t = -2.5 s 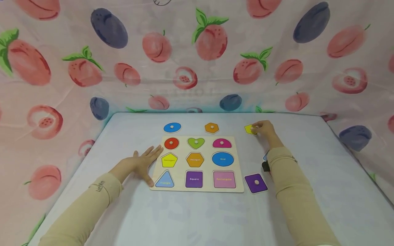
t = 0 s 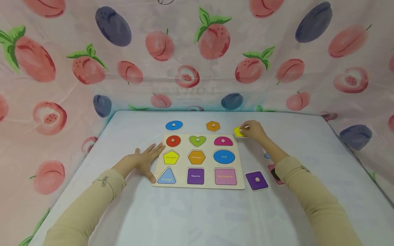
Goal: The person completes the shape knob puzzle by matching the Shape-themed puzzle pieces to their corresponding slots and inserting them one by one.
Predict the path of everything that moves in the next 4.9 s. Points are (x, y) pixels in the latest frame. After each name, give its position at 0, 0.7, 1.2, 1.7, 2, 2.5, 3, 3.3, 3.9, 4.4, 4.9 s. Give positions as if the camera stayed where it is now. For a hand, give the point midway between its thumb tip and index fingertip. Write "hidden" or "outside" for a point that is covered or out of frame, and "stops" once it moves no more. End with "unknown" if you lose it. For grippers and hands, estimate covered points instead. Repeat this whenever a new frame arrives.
yellow pentagon puzzle piece: (240, 132) (215, 139) (196, 144) (183, 150) (176, 153) (170, 157) stops
right hand: (242, 130) (217, 138) (198, 144) (184, 149) (177, 152) (171, 154) (170, 155) (170, 156) (170, 155) (178, 148) (193, 136)

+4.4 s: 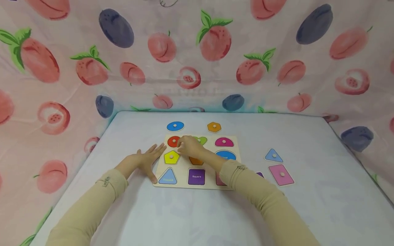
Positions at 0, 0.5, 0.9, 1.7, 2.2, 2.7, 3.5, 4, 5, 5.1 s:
orange hexagon puzzle piece: (214, 127) (214, 127) (214, 127) (214, 127) (214, 127) (214, 127) (212, 127) (209, 130) (201, 144) (200, 146)
right hand: (179, 149) (194, 136) (202, 131) (213, 124) (215, 126) (216, 127) (214, 126) (211, 128) (203, 143) (202, 145)

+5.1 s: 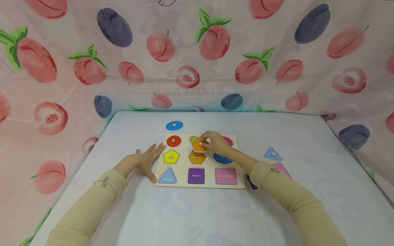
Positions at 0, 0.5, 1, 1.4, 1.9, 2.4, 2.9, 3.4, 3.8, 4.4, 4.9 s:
orange hexagon puzzle piece: (199, 145) (197, 154) (196, 156) stops
right hand: (201, 144) (199, 152) (197, 155) (196, 156) (196, 157) (195, 157) (187, 146) (180, 137) (175, 130) (172, 122) (174, 124)

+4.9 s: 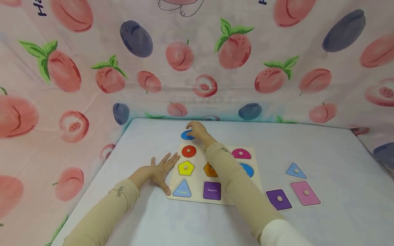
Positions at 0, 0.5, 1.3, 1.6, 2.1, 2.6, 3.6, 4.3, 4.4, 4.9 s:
blue oval puzzle piece: (189, 135) (189, 135) (191, 131) (194, 132) (200, 140) (213, 149) (240, 164) (243, 168) stops
right hand: (188, 131) (190, 134) (192, 131) (195, 132) (201, 140) (213, 149) (240, 164) (244, 167) stops

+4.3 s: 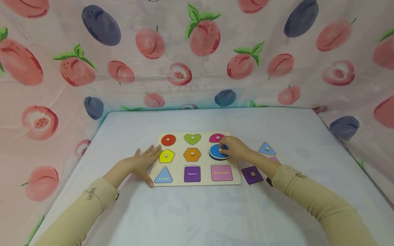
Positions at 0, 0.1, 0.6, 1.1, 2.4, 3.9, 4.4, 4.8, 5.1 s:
light blue triangle puzzle piece: (267, 149) (267, 149) (267, 149) (267, 149) hidden (265, 148) (258, 145) (245, 146) (234, 146)
right hand: (221, 151) (220, 151) (219, 153) (219, 153) (249, 150) (267, 147) (260, 146) (246, 146) (236, 146)

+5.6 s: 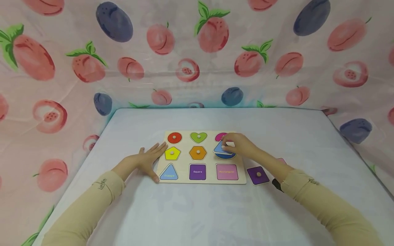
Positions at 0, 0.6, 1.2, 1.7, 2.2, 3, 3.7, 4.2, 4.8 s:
light blue triangle puzzle piece: (222, 148) (202, 153) (183, 159) (174, 166) (167, 170) stops
right hand: (223, 147) (203, 153) (184, 160) (175, 165) (169, 169) (168, 171) (168, 170) (176, 167) (198, 165)

